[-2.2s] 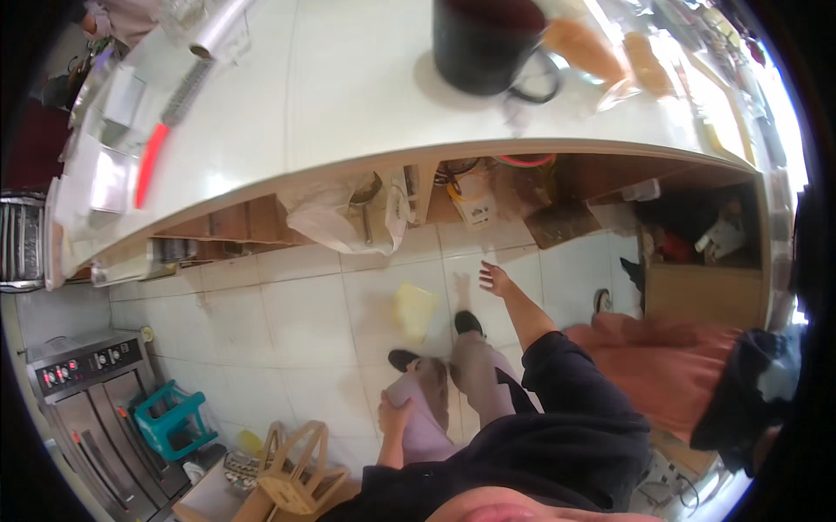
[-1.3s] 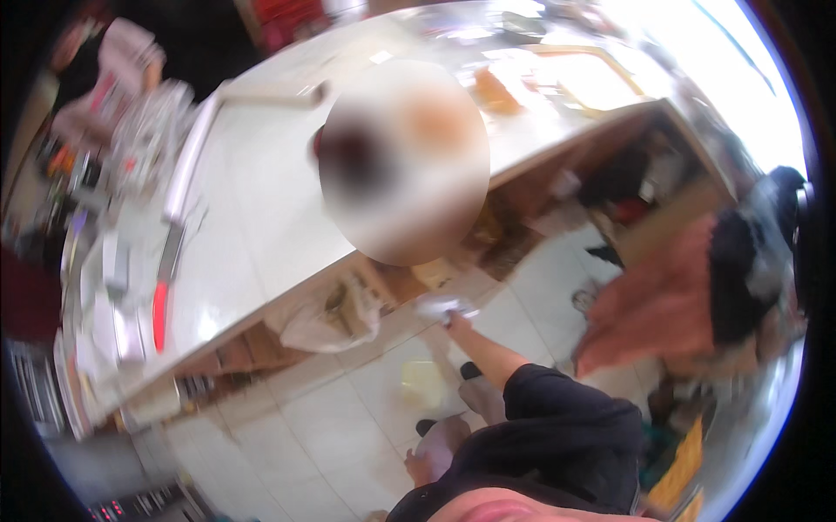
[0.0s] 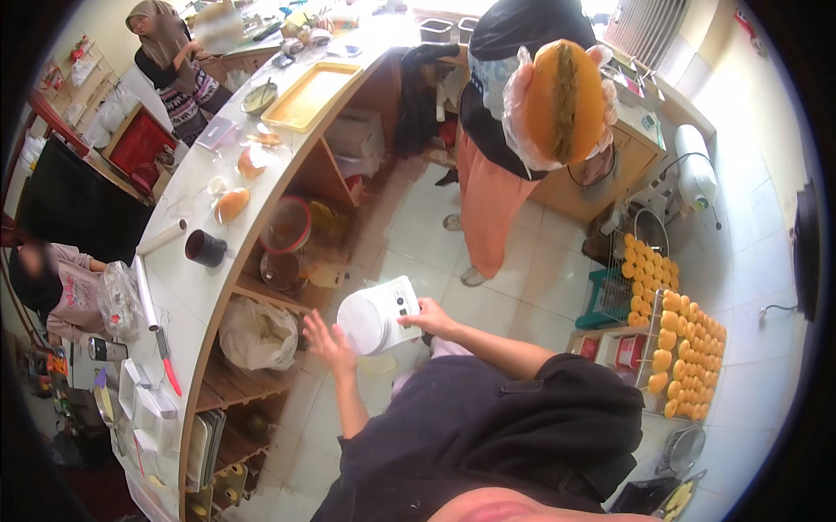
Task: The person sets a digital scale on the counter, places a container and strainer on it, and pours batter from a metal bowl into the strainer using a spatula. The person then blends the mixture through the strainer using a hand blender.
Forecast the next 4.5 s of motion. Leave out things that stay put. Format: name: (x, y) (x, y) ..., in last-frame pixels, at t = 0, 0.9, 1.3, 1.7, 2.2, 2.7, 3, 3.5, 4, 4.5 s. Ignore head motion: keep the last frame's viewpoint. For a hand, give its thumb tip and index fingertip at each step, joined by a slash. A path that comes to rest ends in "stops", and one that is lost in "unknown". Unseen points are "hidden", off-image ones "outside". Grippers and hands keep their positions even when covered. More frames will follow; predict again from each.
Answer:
white digital kitchen scale: (379, 317) (354, 357) (349, 382) (337, 394) (278, 394) (278, 428) (261, 483) outside outside outside
left hand: (335, 326)/(315, 313) (317, 365)/(329, 349) (314, 368)/(313, 353) (303, 371)/(303, 358) (257, 388)/(252, 378) (270, 424)/(265, 413) (271, 469)/(265, 464) outside outside outside
right hand: (399, 322)/(399, 315) (380, 346)/(382, 339) (379, 357)/(371, 345) (390, 368)/(366, 360) (337, 349)/(313, 327) (315, 360)/(294, 336) (267, 362)/(268, 360) (227, 487)/(203, 488) (206, 507)/(214, 511) outside/(185, 521)

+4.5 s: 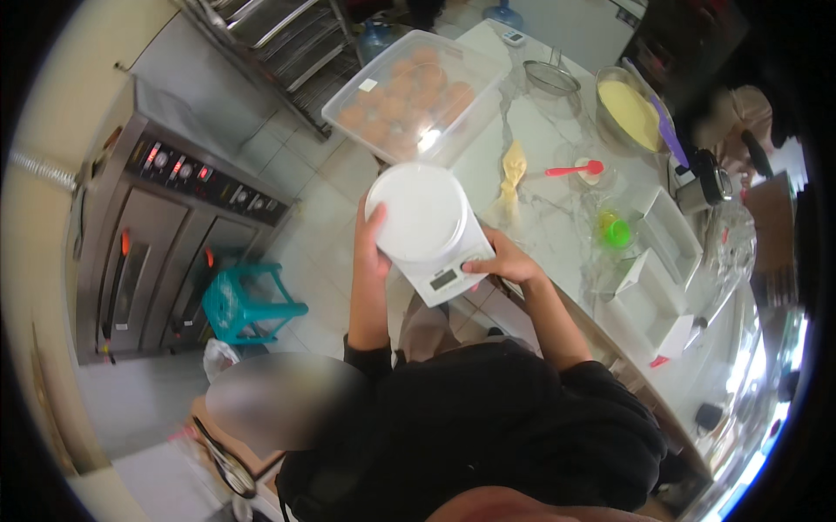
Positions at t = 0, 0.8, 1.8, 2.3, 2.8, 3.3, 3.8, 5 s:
white digital kitchen scale: (427, 230) (480, 96) (528, 131) (513, 159) stops
metal mesh strainer: (551, 78) (551, 78) (551, 78) (564, 97) (534, 125) (457, 80) (456, 73) (450, 40)
paper-lined loaf pan: (645, 307) (645, 307) (645, 307) (645, 307) (645, 307) (648, 319) (679, 320) (527, 137)
piping bag with yellow filling: (512, 171) (517, 169) (582, 226) stops
left hand: (384, 209)/(382, 193) (446, 122)/(439, 117) (509, 144)/(500, 141) (521, 145)/(512, 129) (501, 134)/(510, 112) (423, 100)/(421, 88) (421, 98)/(422, 87) (487, 135)/(475, 110)
right hand: (465, 270)/(454, 242) (512, 205)/(523, 183) (529, 196)/(534, 187) (561, 108)/(567, 110) (629, 253)/(641, 250) (638, 341)/(639, 352) (659, 335)/(670, 322) (550, 164)/(560, 164)

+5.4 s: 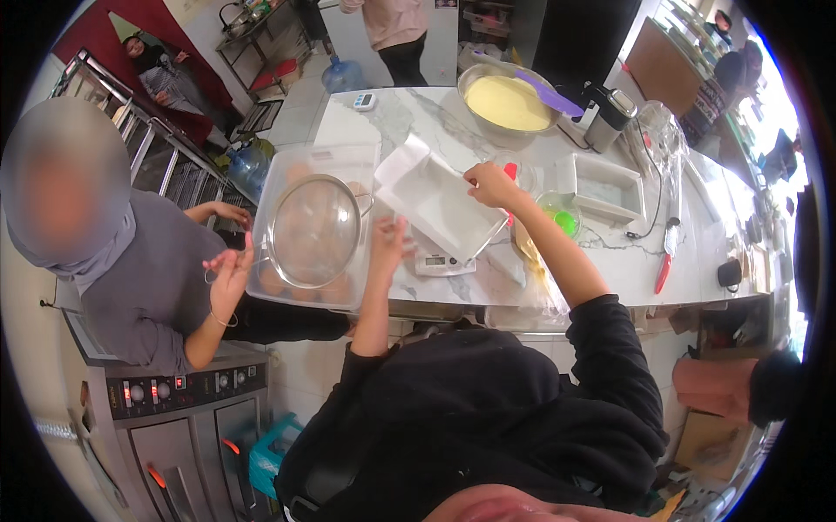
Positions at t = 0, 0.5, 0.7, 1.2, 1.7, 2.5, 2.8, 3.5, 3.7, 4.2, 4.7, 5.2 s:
metal mesh strainer: (315, 231) (315, 231) (315, 231) (315, 231) (413, 174) (422, 162) (424, 152) (426, 138) (426, 149) (421, 169) (427, 174) (428, 176)
paper-lined loaf pan: (440, 204) (454, 227) (449, 223) (438, 205) stops
left hand: (412, 223)/(398, 219) (397, 220)/(374, 194) (396, 214)/(374, 194) (381, 215)/(344, 188) (368, 235)/(346, 212) (380, 203)/(366, 197) (382, 189)/(369, 183) (364, 167)/(354, 159) (369, 182)/(354, 165) (316, 231)/(296, 219) unknown
right hand: (472, 193)/(472, 184) (479, 183)/(474, 171) (492, 183)/(485, 173) (488, 174)/(502, 154) (460, 173)/(456, 162) (460, 141)/(430, 149) (462, 135)/(443, 139) (460, 128)/(444, 121) (466, 149)/(447, 134) (465, 161)/(445, 142) stops

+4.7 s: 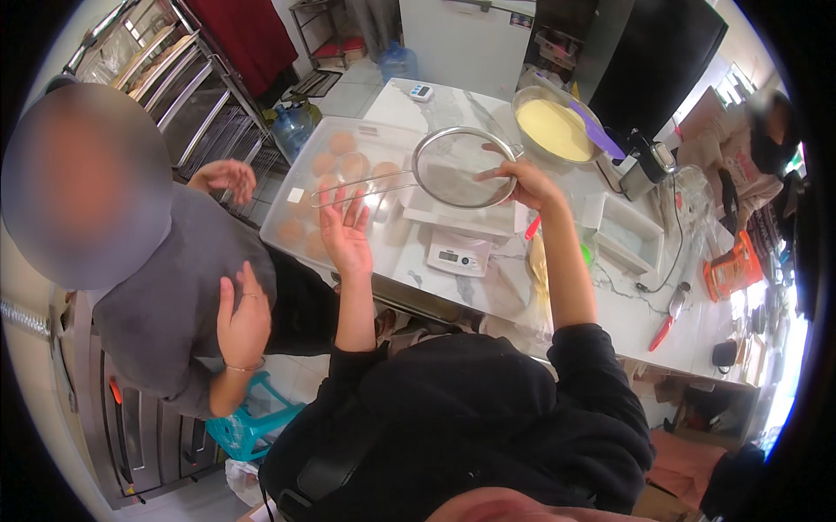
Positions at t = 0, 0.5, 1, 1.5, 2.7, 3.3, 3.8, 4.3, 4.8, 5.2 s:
purple spatula with grey handle: (590, 127) (590, 127) (590, 127) (590, 127) (590, 127) (590, 127) (590, 127) (595, 147) (605, 111) (612, 70)
right hand: (501, 171)/(487, 150) (500, 170)/(486, 150) (500, 170)/(487, 150) (509, 158)/(498, 154) (463, 295)/(464, 258) (489, 334)/(484, 306) (604, 295)/(605, 272) (538, 94)/(553, 82) (552, 88)/(555, 85) (609, 42)/(615, 43)

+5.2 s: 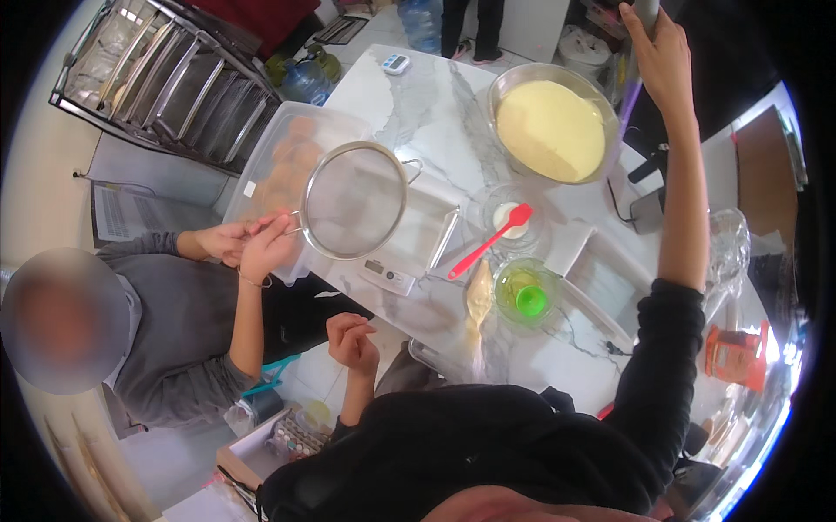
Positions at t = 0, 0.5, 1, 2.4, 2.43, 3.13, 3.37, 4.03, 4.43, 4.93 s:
purple spatula with grey handle: (637, 59) (619, 154) (615, 168) (598, 183) (598, 183) (621, 167) (627, 166) (641, 171) (642, 121) (499, 87)
metal bowl of batter: (551, 127) (551, 127) (545, 129) (525, 136) (525, 136) (547, 126) (543, 126) (547, 110) (460, 51) (357, 63)
left hand: (356, 324)/(364, 326) (502, 55)/(495, 52) (495, 67)/(480, 76) (373, 240)/(363, 236) (374, 240)/(363, 236) (510, 61)/(488, 58) (496, 83)/(488, 93) (478, 55)/(480, 66) outside/(328, 21) (225, 72)/(242, 104)
right hand: (630, 14)/(644, 18) (635, 153)/(636, 148) (608, 156)/(608, 152) (422, 174)/(431, 168) (422, 174)/(431, 167) (615, 151)/(607, 148) (612, 147)/(605, 152) (628, 145)/(620, 146) (622, 65)/(605, 68) (500, 37)/(494, 46)

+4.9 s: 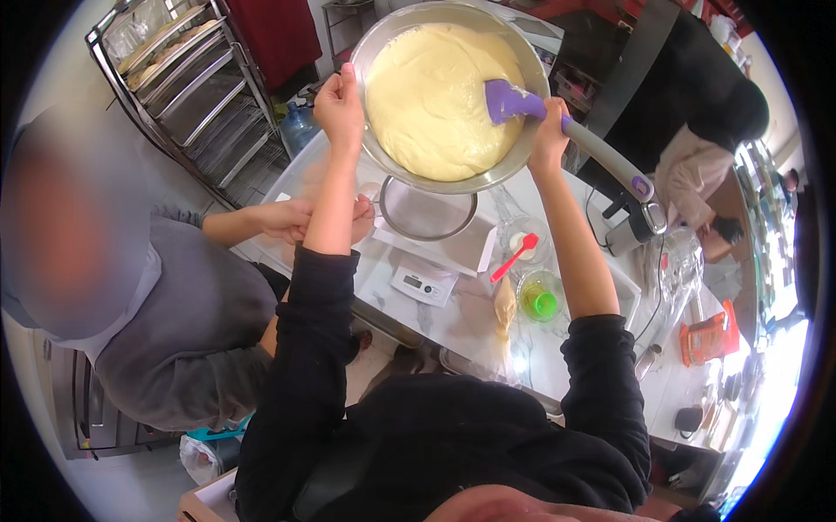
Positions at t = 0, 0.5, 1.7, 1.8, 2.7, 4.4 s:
purple spatula with grey handle: (564, 127) (554, 111) (556, 101) (556, 102) (557, 99) (561, 93)
metal bowl of batter: (448, 98) (438, 90) (436, 93) (436, 94) (437, 93) (437, 85)
left hand: (348, 65)/(345, 100) (339, 65)/(337, 99) (331, 53)/(331, 88) unknown
right hand: (547, 101)/(541, 106) (543, 88)/(538, 96) (548, 78)/(541, 86) (546, 79)/(540, 85) (545, 76)/(542, 81) (549, 70)/(544, 77)

